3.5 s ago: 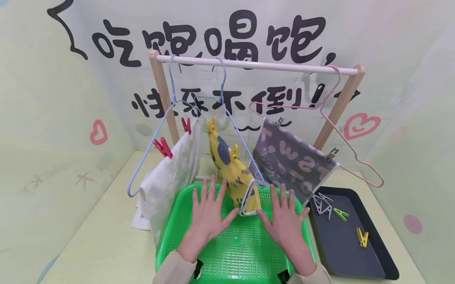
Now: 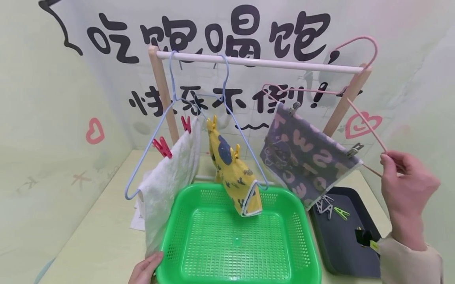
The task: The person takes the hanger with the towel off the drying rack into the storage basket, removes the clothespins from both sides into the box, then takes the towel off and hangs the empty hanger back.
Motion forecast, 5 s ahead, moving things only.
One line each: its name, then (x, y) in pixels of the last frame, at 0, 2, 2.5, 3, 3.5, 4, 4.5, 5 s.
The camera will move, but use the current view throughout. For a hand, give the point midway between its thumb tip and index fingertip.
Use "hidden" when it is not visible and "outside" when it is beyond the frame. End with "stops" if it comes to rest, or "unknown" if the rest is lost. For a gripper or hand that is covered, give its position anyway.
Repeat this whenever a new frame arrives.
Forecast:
pink wire hanger: (343, 95) hidden hidden (388, 128) (314, 152) (286, 169) (276, 184) (266, 193)
gray towel with pink letters: (306, 158) hidden hidden (292, 223) (260, 229) (248, 245) (247, 248) (244, 254)
gray clothespin: (355, 150) hidden hidden (389, 204) (337, 209) (314, 228) (303, 238) (297, 247)
gray clothespin: (295, 108) hidden hidden (268, 177) (240, 195) (224, 219) (221, 227) (216, 237)
left hand: (158, 251) (160, 252) (160, 253) (160, 252) (159, 253) (159, 251) (156, 239) (155, 232)

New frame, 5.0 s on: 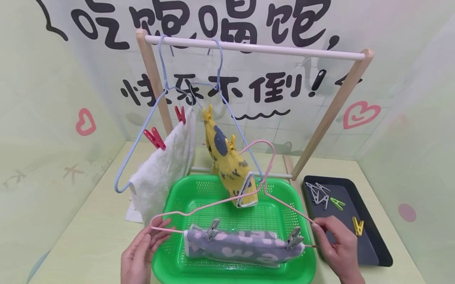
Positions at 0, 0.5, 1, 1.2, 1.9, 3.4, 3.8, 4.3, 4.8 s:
pink wire hanger: (262, 185) (251, 204) (237, 206) (236, 205) stops
gray towel with pink letters: (240, 246) (234, 250) (231, 254) stops
gray clothespin: (294, 238) (286, 244) (278, 250) (276, 249) (275, 245) (286, 232) (330, 210) (334, 213) (334, 220)
gray clothespin: (212, 230) (206, 247) (199, 258) stops
left hand: (149, 225) (151, 236) (151, 250) (152, 249) stops
right hand: (305, 223) (297, 230) (284, 233) (282, 234) (279, 228) (283, 219) (328, 202) (328, 207) (325, 214)

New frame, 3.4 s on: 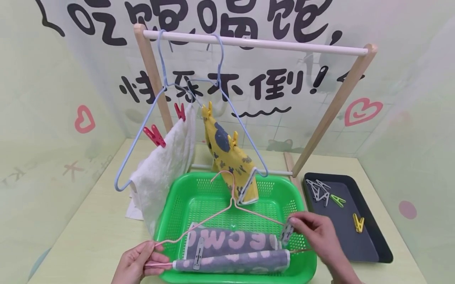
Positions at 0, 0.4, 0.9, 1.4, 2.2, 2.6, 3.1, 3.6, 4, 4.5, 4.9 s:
gray towel with pink letters: (232, 252) (231, 252) (231, 251) (231, 252) (232, 252) (231, 252) (232, 251) (232, 251) (229, 252) (228, 263) (228, 263)
gray clothespin: (287, 233) (331, 210) (335, 212) (335, 219) (332, 225) stops
right hand: (284, 217) (329, 200) (329, 205) (325, 212) (320, 218) (320, 220) (326, 202) (286, 210) (238, 225) (202, 241) (194, 247)

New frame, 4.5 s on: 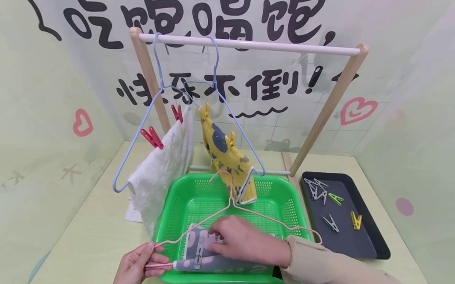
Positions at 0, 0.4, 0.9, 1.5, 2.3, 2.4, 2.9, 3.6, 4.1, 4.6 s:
pink wire hanger: (231, 203) (231, 203) (232, 203) (230, 198) (228, 194) stops
gray towel with pink letters: (227, 263) (227, 263) (226, 262) (227, 259) (232, 248) stops
gray clothespin: (198, 254) (198, 256) (199, 255) (202, 248) (262, 223) (269, 222) (320, 201) (340, 213) stops
left hand: (155, 245) (155, 245) (155, 245) (154, 240) (153, 231) (153, 231) (152, 231) stops
right hand: (201, 241) (193, 247) (193, 246) (196, 238) (256, 223) (265, 220) (314, 190) (332, 204) (332, 204) (329, 207)

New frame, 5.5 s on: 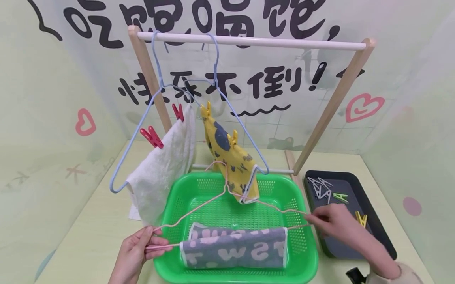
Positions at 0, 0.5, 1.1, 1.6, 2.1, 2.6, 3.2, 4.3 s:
pink wire hanger: (226, 190) (227, 186) (226, 180) (224, 178) (221, 177) (219, 176) (216, 175) (213, 171)
gray towel with pink letters: (235, 247) (235, 245) (233, 238) (232, 237) (233, 237) (231, 235) (235, 235) (236, 242)
left hand: (153, 229) (154, 223) (155, 217) (153, 216) (153, 217) (149, 217) stops
right hand: (302, 220) (277, 227) (273, 226) (273, 247) (266, 233) (270, 238) (265, 240) (264, 240)

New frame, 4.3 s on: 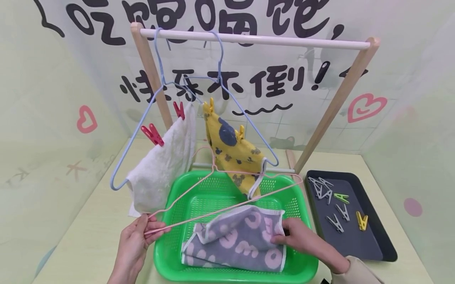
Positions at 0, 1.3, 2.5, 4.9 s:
pink wire hanger: (215, 170) (218, 183) (269, 212) hidden
left hand: (148, 214) (146, 224) (163, 223) (158, 226)
right hand: (265, 239) (289, 200) (336, 248) unknown

